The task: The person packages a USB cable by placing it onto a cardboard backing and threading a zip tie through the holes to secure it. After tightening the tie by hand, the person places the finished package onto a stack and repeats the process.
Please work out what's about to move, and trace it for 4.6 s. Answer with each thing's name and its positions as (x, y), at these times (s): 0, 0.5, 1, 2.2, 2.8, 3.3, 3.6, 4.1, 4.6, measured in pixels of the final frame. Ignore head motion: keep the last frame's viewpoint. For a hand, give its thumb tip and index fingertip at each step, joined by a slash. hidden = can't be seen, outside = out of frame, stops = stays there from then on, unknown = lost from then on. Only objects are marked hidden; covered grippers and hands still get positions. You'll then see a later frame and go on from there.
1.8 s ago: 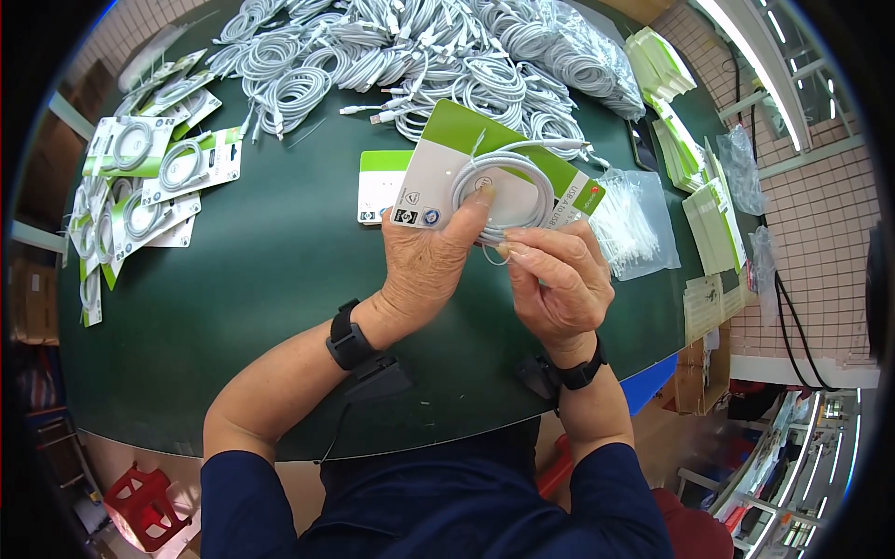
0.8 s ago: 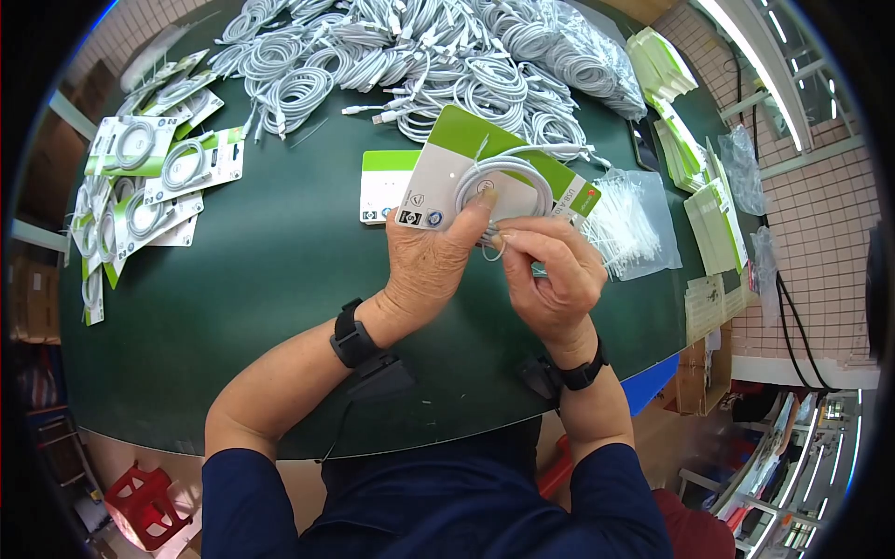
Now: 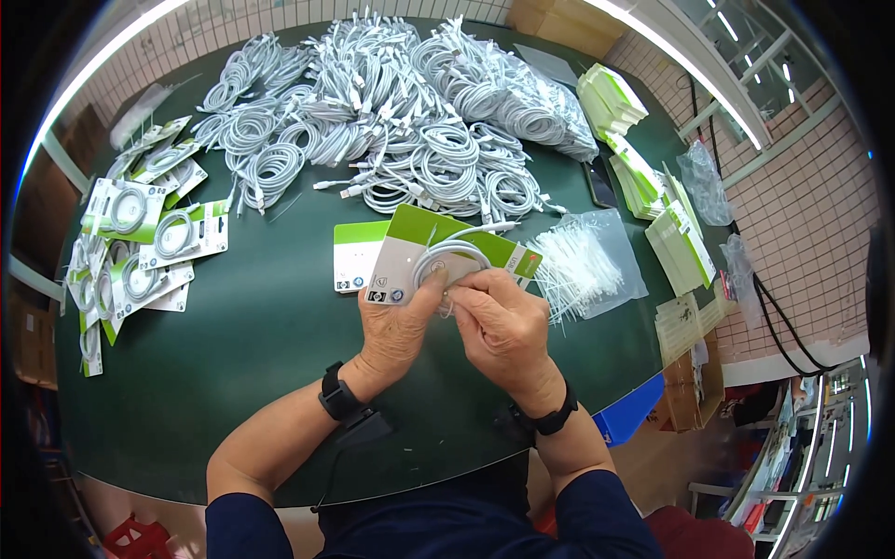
green and white cardboard backing card: (450, 261) (440, 263) (451, 264) (472, 294) (465, 282) (468, 277) (474, 291) (447, 291) (424, 266)
coiled white USB cable: (452, 268) (439, 269) (438, 267) (462, 295) (443, 270) (445, 266) (459, 299) (445, 313) (413, 273)
white zip tie: (446, 307) (434, 308) (427, 314) hidden hidden hidden hidden hidden hidden
left hand: (440, 274)/(435, 259) (428, 272)/(421, 257) (426, 254)/(410, 230) (457, 292)/(443, 269) (438, 265)/(435, 264) (432, 262)/(435, 265) (463, 296)/(459, 277) (433, 309)/(441, 284) (411, 287)/(401, 257)
right hand: (462, 299)/(457, 293) (443, 305)/(441, 295) (524, 234)/(522, 223) (449, 326)/(441, 280) (434, 306)/(432, 270) (449, 305)/(441, 281) (470, 285)/(467, 271) (473, 270)/(473, 277) (478, 273)/(475, 252)

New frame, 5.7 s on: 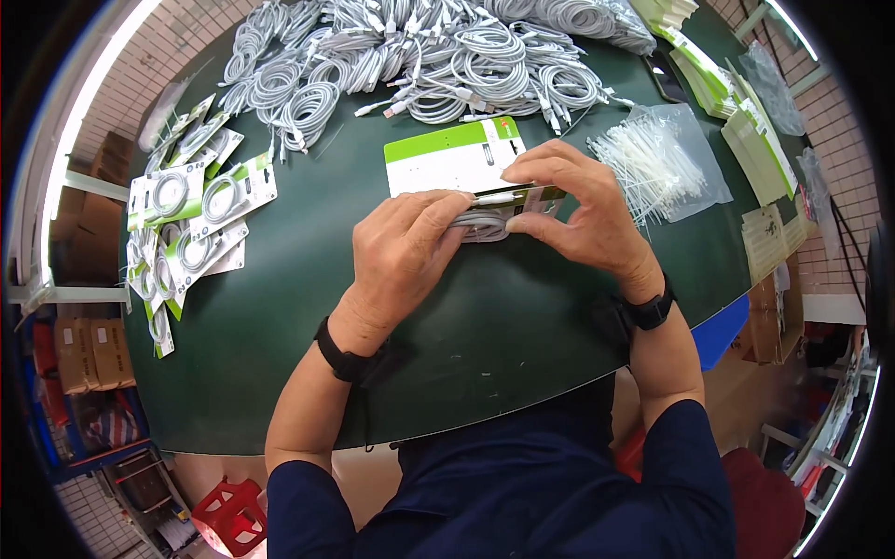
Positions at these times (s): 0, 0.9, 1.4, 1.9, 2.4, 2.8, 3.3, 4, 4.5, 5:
green and white cardboard backing card: (496, 207) (483, 201) (494, 204) (507, 214) (500, 203) (520, 227) (530, 257) (527, 260) (532, 253) (532, 253)
coiled white USB cable: (480, 224) (480, 224) (487, 224) (486, 235) (479, 225) (502, 242) (517, 269) stops
white zip tie: hidden hidden hidden (475, 202) (485, 204) (493, 205) (504, 226) stops
white zip tie: hidden hidden hidden hidden hidden (562, 152) (582, 145) (518, 206) (513, 205) (508, 204)
left hand: (457, 224)/(462, 202) (452, 223)/(461, 210) (460, 225)/(466, 212) (459, 234)/(465, 223) (452, 220)/(454, 207) (472, 238)/(477, 229) (487, 269)/(493, 261) stops
right hand: (514, 211)/(514, 189) (510, 213)/(518, 199) (523, 204)/(530, 190) (574, 177)/(581, 167) (574, 166)/(578, 160) (577, 156)/(578, 151) (583, 133)/(584, 132) (514, 188)/(517, 197) unknown

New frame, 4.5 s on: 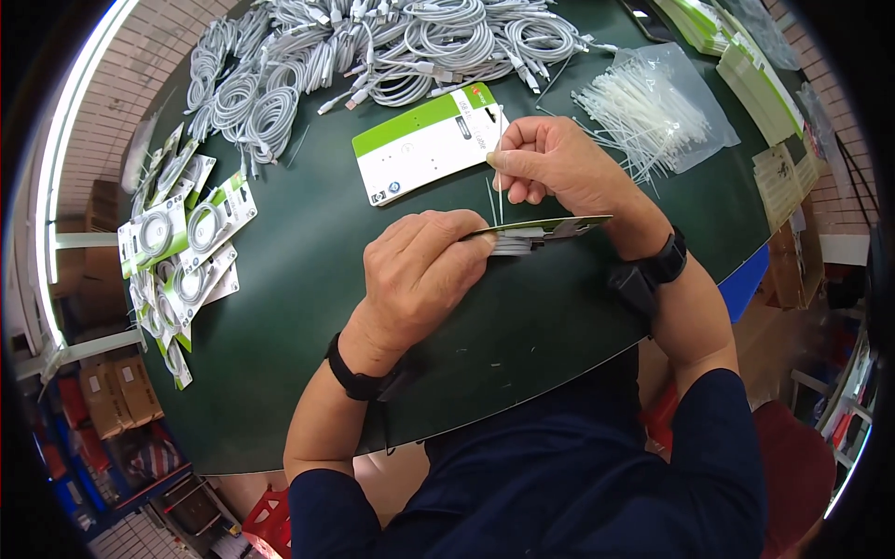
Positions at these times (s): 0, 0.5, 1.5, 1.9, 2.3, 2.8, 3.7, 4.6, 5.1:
green and white cardboard backing card: (524, 229) (524, 229) (527, 237) (524, 237) (519, 235) (505, 257) stops
coiled white USB cable: (509, 245) (509, 244) (521, 253) (520, 251) (498, 258) stops
white zip tie: (498, 177) (493, 177) (518, 265) (513, 250) (485, 203) (457, 193) (472, 192) (471, 176) (479, 230)
left hand: (481, 251)/(482, 241) (480, 251)/(482, 240) (485, 257)/(492, 248) (485, 253)/(491, 248) (473, 245)/(474, 229) (471, 243)/(474, 230) (475, 242)/(479, 227) (479, 239)/(481, 224) (482, 232)/(486, 214)

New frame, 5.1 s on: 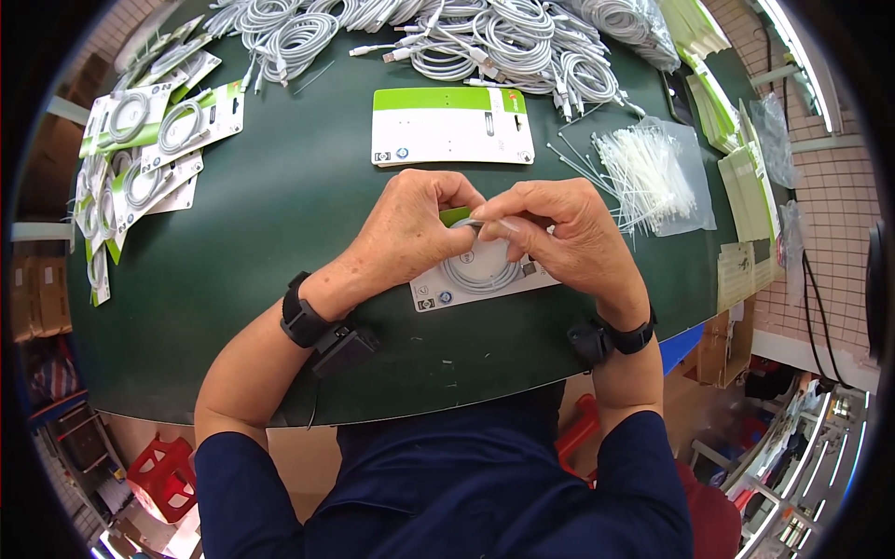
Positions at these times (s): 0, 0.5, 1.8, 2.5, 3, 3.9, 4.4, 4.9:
green and white cardboard backing card: (489, 257) (484, 242) (472, 233) (471, 234) (470, 231) (525, 233) (523, 248) (511, 256)
coiled white USB cable: (480, 257) (476, 244) (468, 234) (465, 236) (461, 233) (489, 244) (491, 256) (489, 262)
white zip tie: (477, 224) (493, 219) (482, 208) (474, 207) (463, 205) (486, 203) (498, 202) (483, 199)
left hand: (471, 227)/(479, 212) (457, 220)/(470, 207) (450, 210)/(462, 199) (451, 213)/(462, 202) (447, 208)/(462, 196) (462, 224)/(488, 214) (461, 236)/(493, 230) (469, 257)/(516, 230)
right hand: (498, 228)/(483, 214) (506, 235)/(489, 222) (493, 220)/(499, 221) (485, 224)/(487, 224) (478, 221)/(475, 221) (501, 196)/(494, 205) (492, 181)/(498, 194) (479, 179)/(486, 190)

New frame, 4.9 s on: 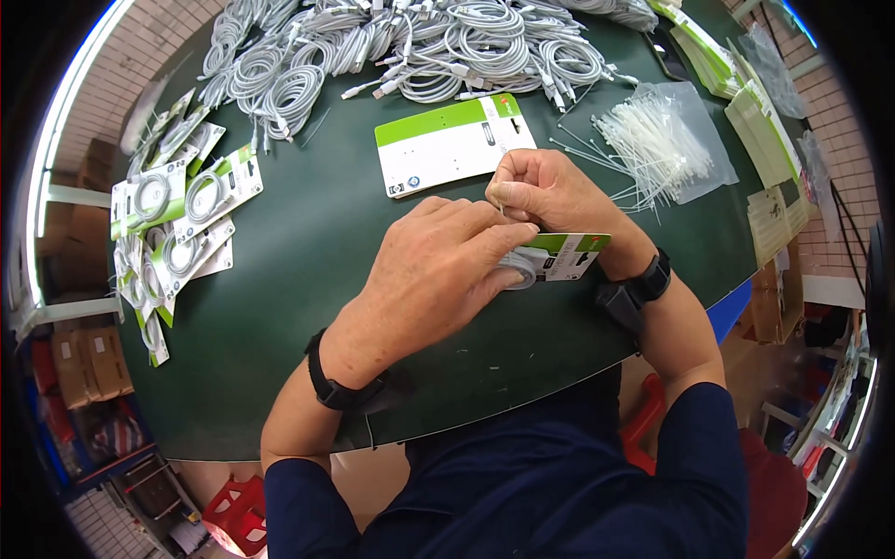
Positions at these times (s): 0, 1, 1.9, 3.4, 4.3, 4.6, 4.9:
green and white cardboard backing card: (534, 259) (484, 178) (501, 214) (457, 165) (447, 177) (442, 159) (446, 160)
coiled white USB cable: (515, 268) (474, 201) (497, 235) (471, 187) hidden hidden hidden
white zip tie: hidden hidden hidden hidden (378, 120) (351, 123) (355, 125)
white zip tie: (501, 208) hidden hidden (493, 146) hidden hidden hidden
white zip tie: hidden hidden hidden (567, 146) (559, 128) (572, 115) (569, 122)
left hand: (496, 267)/(533, 233) (455, 191)/(442, 149) (481, 219)/(488, 185) (459, 187)/(443, 149) (450, 199)/(446, 158) (453, 187)/(440, 148) (458, 193)/(451, 163)
right hand: (492, 190)/(502, 198) (529, 158)/(533, 111) (519, 198)/(513, 141) (581, 156)/(586, 147) (572, 136)/(572, 132) stops

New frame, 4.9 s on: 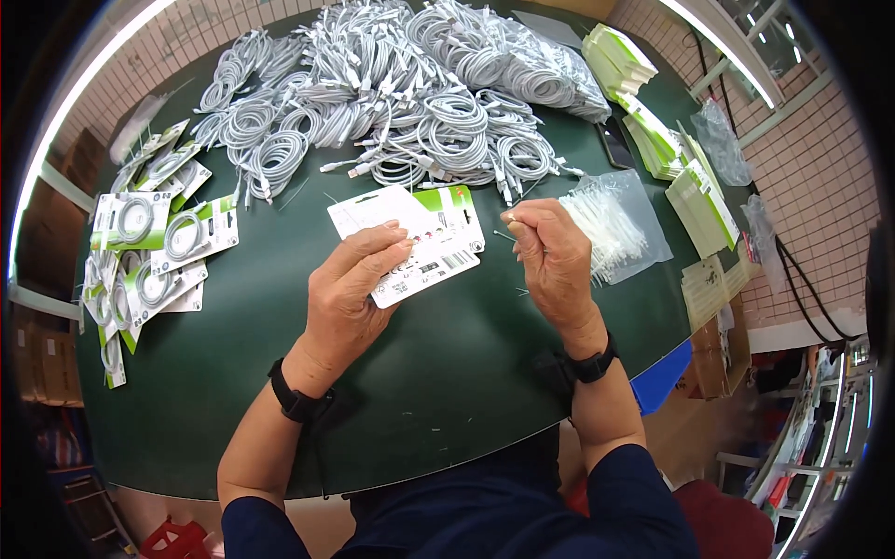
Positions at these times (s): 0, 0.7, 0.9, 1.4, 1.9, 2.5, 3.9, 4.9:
green and white cardboard backing card: (406, 242) (406, 246) (406, 248) (407, 253) (421, 317) (426, 295) (431, 285) (445, 302)
white zip tie: (333, 200) hidden hidden hidden (395, 271) hidden hidden hidden
white zip tie: hidden (433, 202) (436, 203) (444, 207) (445, 263) hidden hidden hidden
white zip tie: (515, 212) (513, 292) (511, 289) (477, 293) (507, 313) (444, 290) (457, 316) (457, 295)
left hand: (412, 272)/(410, 245) (414, 279)/(404, 273) unknown
right hand: (514, 221)/(516, 216) (487, 289)/(498, 282) (484, 290)/(494, 279) (469, 294)/(478, 286) (491, 332)/(490, 319) (458, 297)/(449, 294) (451, 333)/(462, 327) (465, 280)/(458, 269)

